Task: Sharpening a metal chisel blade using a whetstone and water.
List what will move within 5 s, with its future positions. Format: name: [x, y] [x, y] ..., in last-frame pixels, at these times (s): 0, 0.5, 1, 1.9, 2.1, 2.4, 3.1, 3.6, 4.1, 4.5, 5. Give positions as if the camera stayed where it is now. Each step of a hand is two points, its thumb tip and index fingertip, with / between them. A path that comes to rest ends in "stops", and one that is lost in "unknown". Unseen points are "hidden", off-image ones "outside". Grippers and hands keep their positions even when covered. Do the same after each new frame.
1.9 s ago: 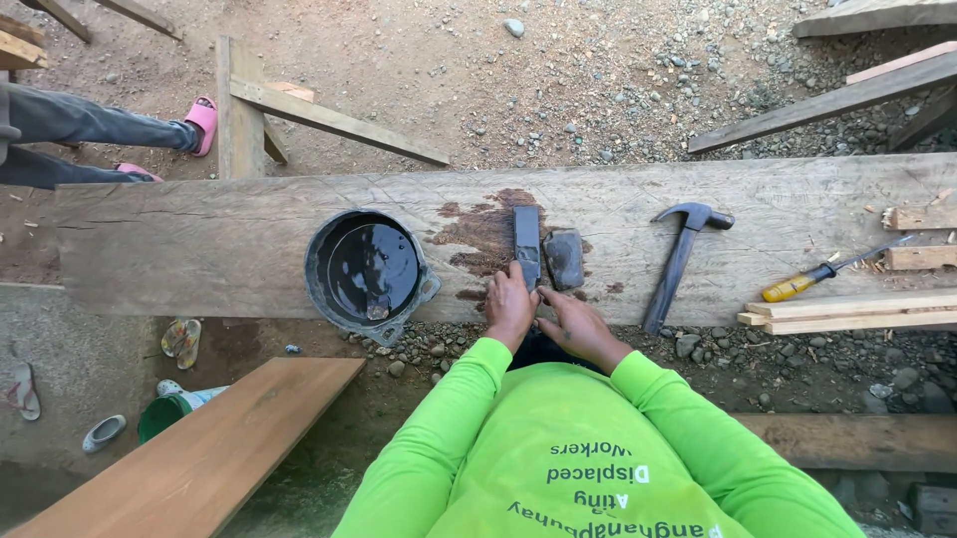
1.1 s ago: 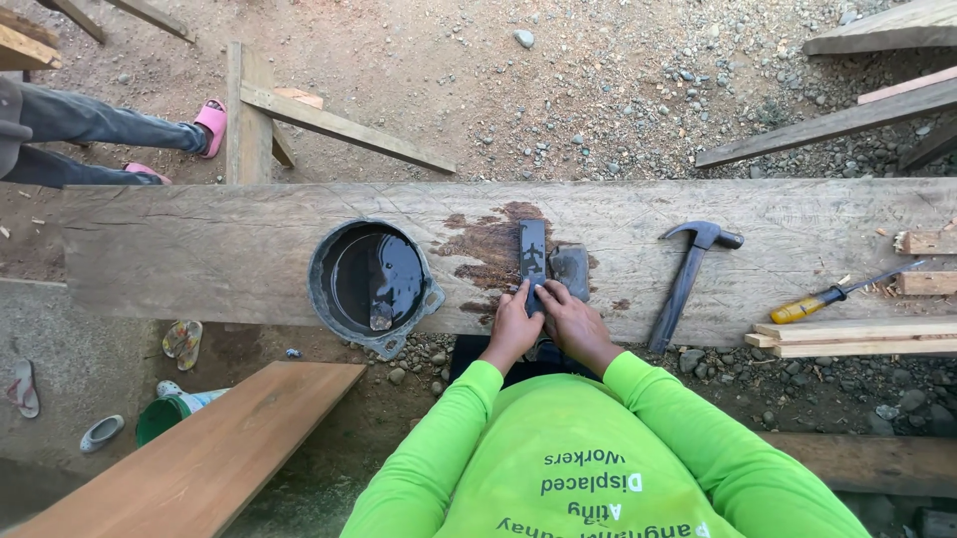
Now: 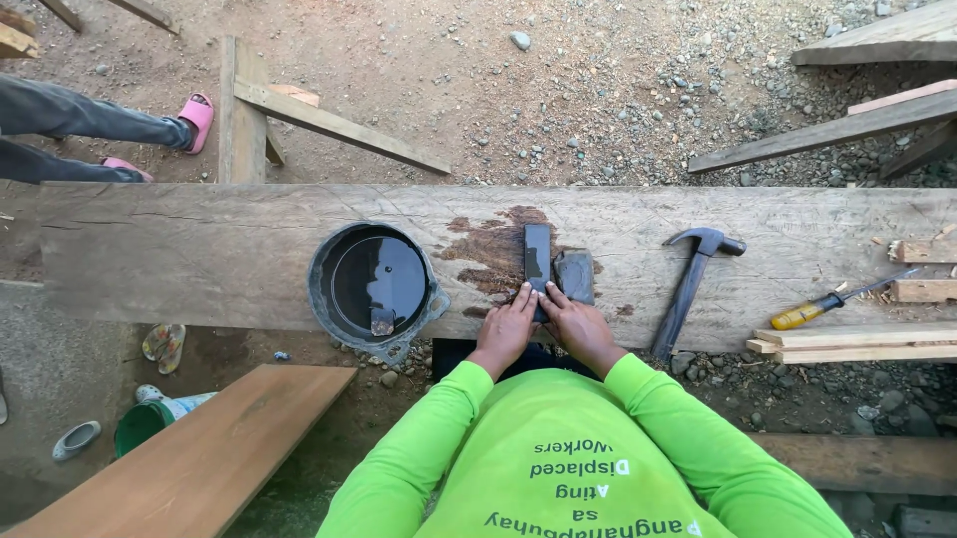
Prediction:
flat metal chisel blade: [538, 309] [538, 292] [536, 280] [534, 321] [534, 292] [532, 304] [532, 311] [532, 299] [534, 278] [532, 277] [531, 291]
left hand: [536, 327]/[533, 292] [535, 312]/[531, 279] [530, 296]/[529, 266] [532, 340]/[529, 307] [532, 310]/[527, 277] [523, 320]/[524, 288] [530, 327]/[527, 296] [520, 311]/[525, 283] [527, 291]/[525, 265] [520, 287]/[523, 264] [511, 300]/[522, 275]
right hand: [545, 323]/[542, 296] [547, 311]/[539, 280] [545, 302]/[537, 270] [545, 339]/[539, 306] [544, 310]/[539, 281] [541, 323]/[537, 293] [543, 329]/[536, 299] [541, 315]/[538, 289] [537, 294]/[535, 267] [541, 297]/[535, 270] [539, 308]/[531, 280]

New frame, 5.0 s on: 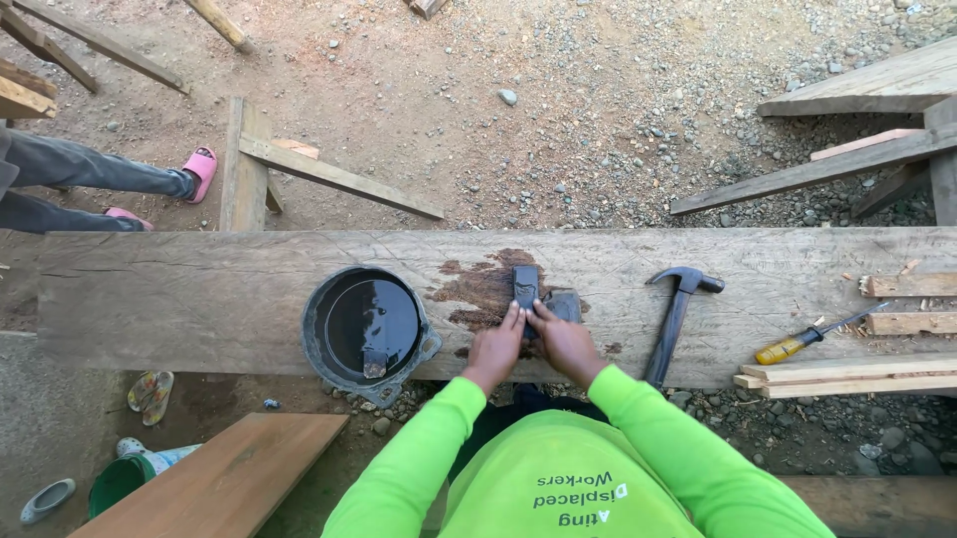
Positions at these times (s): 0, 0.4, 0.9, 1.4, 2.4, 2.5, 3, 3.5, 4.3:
flat metal chisel blade: [528, 324] [528, 343] [529, 339] [530, 326] [528, 310] [528, 332] [528, 314] [530, 302] [531, 337]
left hand: [508, 334]/[519, 308] [525, 360]/[522, 329] [516, 353]/[520, 324] [519, 340]/[520, 313] [518, 323]/[518, 299] [521, 347]/[519, 319] [513, 324]/[518, 302] [526, 315]/[522, 288] [527, 351]/[523, 323]
right hand: [535, 341]/[528, 313] [538, 357]/[530, 328] [541, 355]/[533, 328] [538, 342]/[532, 315] [535, 326]/[528, 297] [535, 350]/[532, 321] [533, 329]/[529, 302] [538, 321]/[529, 293] [538, 355]/[534, 326]

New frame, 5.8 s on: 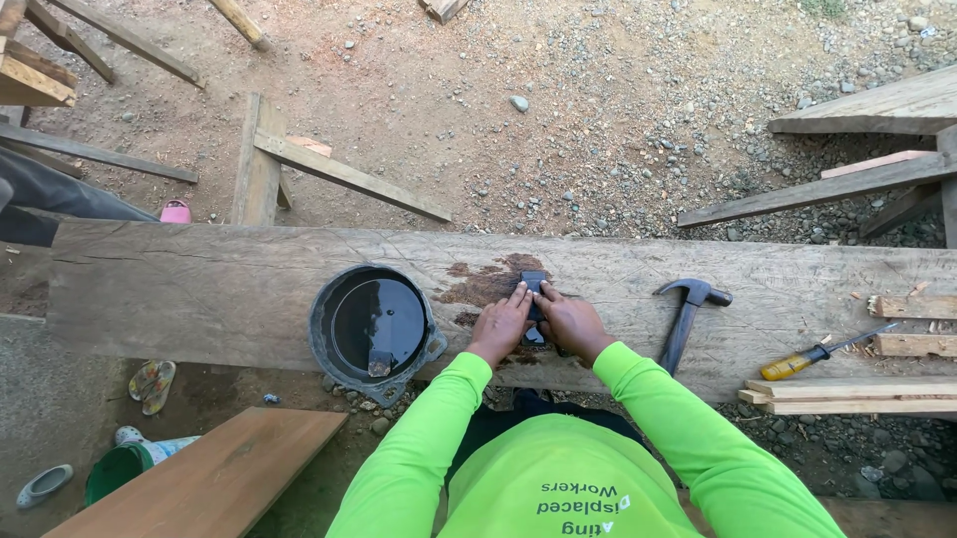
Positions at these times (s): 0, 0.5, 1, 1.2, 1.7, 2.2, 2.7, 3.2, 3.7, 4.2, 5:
flat metal chisel blade: [534, 305] [539, 318] [542, 304] [540, 316] [541, 306] [539, 325] [539, 343] [539, 335] [538, 314] [536, 309] [534, 333]
left hand: [534, 324]/[528, 291] [536, 335]/[532, 306] [538, 320]/[533, 292] [535, 331]/[532, 303] [534, 320]/[533, 292] [524, 335]/[532, 311] [534, 360]/[534, 329] [529, 350]/[532, 321] [524, 323]/[529, 300] [531, 322]/[528, 294] [521, 344]/[527, 317]
right hand: [545, 327]/[537, 294] [550, 340]/[543, 307] [552, 328]/[547, 297] [553, 336]/[546, 305] [553, 327]/[546, 297] [548, 345]/[545, 315] [547, 364]/[541, 332] [553, 356]/[545, 324] [545, 332]/[540, 302] [545, 329]/[535, 299] [541, 352]/[540, 322]

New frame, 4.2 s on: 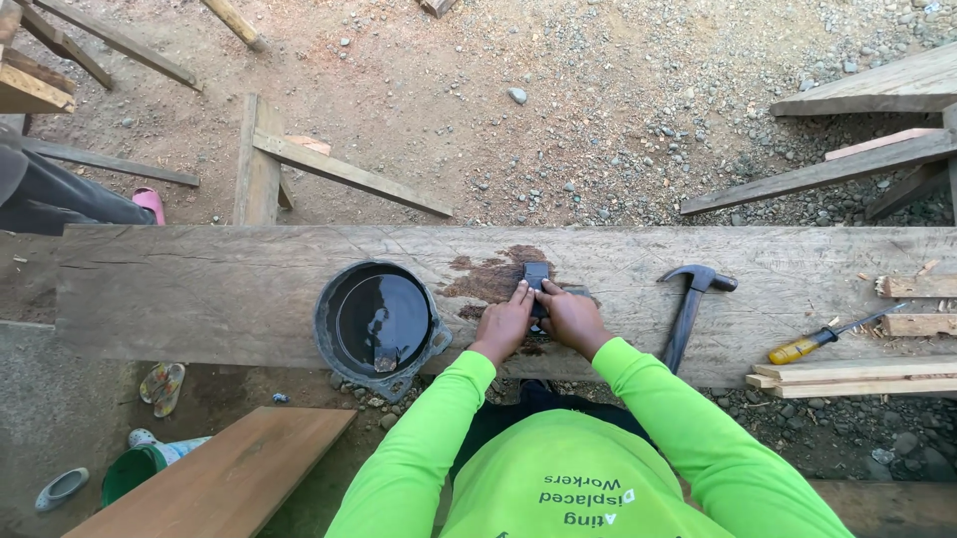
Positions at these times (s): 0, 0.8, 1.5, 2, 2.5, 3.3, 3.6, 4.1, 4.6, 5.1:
flat metal chisel blade: [537, 303] [536, 327] [534, 325] [536, 305] [535, 322] [534, 302] [536, 346] [536, 332] [535, 302] [536, 304]
left hand: [532, 316]/[528, 288] [523, 338]/[528, 312] [520, 334]/[526, 309] [521, 316]/[527, 294] [515, 333]/[526, 310] [526, 314]/[525, 290] [530, 361]/[528, 333] [521, 346]/[527, 318] [520, 311]/[527, 288] [530, 315]/[528, 293]
right hand: [546, 323]/[536, 293] [543, 346]/[541, 316] [545, 346]/[539, 313] [551, 325]/[540, 298] [547, 338]/[539, 313] [543, 321]/[536, 292] [546, 365]/[539, 334] [548, 352]/[541, 320] [540, 319]/[537, 290] [548, 325]/[541, 298]

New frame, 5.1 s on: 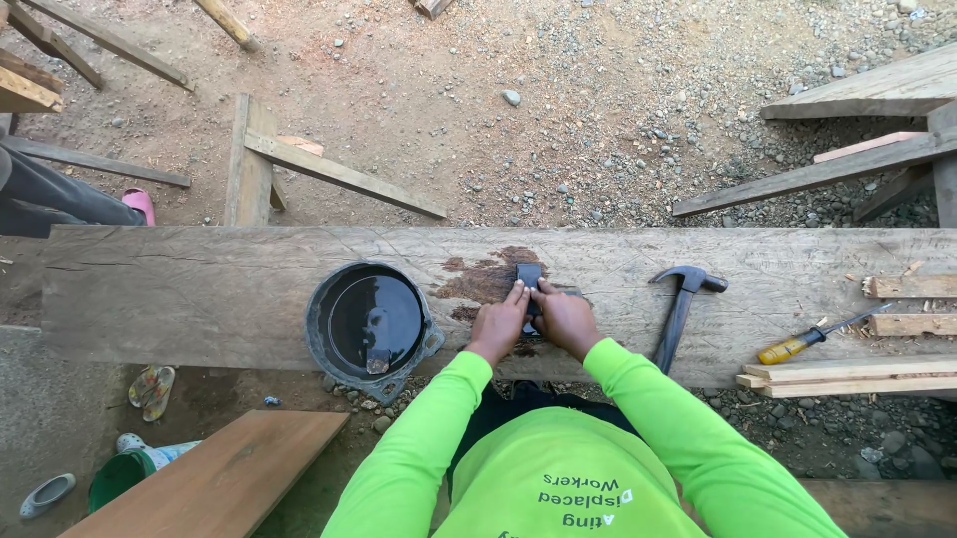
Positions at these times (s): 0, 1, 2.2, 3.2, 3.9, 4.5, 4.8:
flat metal chisel blade: [531, 302] [536, 341] [535, 343] [535, 307] [535, 330] [535, 332] [535, 313]
left hand: [525, 314]/[523, 291] [528, 355]/[528, 328] [523, 354]/[527, 329] [519, 315]/[528, 294] [513, 340]/[526, 315] [512, 341]/[526, 317] [520, 320]/[526, 302]
right hand: [543, 323]/[536, 297] [546, 359]/[537, 328] [543, 359]/[537, 330] [543, 323]/[537, 294] [548, 346]/[540, 318] [551, 345]/[542, 320] [547, 330]/[541, 305]

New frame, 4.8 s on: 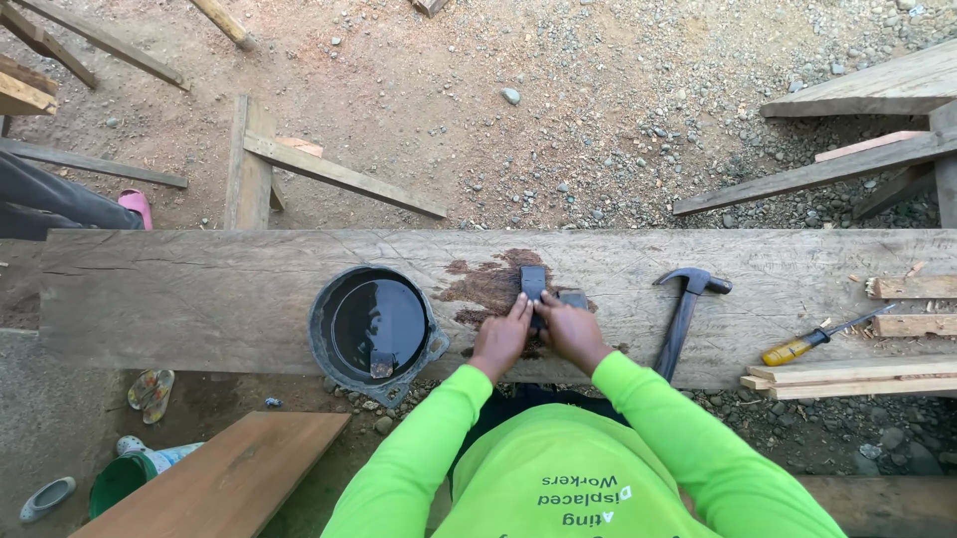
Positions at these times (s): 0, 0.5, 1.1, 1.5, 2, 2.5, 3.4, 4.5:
flat metal chisel blade: [535, 315] [536, 343] [535, 336] [536, 333] [538, 305] [537, 300] [537, 346] [541, 334]
left hand: [520, 323]/[526, 305] [528, 357]/[528, 331] [515, 346]/[527, 321] [513, 342]/[526, 318] [519, 311]/[529, 289] [523, 306]/[528, 288] [528, 359]/[529, 330] [530, 344]/[532, 320]
right hand: [548, 333]/[541, 308] [549, 365]/[539, 335] [546, 356]/[538, 325] [550, 348]/[541, 321] [544, 321]/[541, 292] [545, 316]/[537, 288] [545, 362]/[540, 333] [550, 351]/[545, 320]

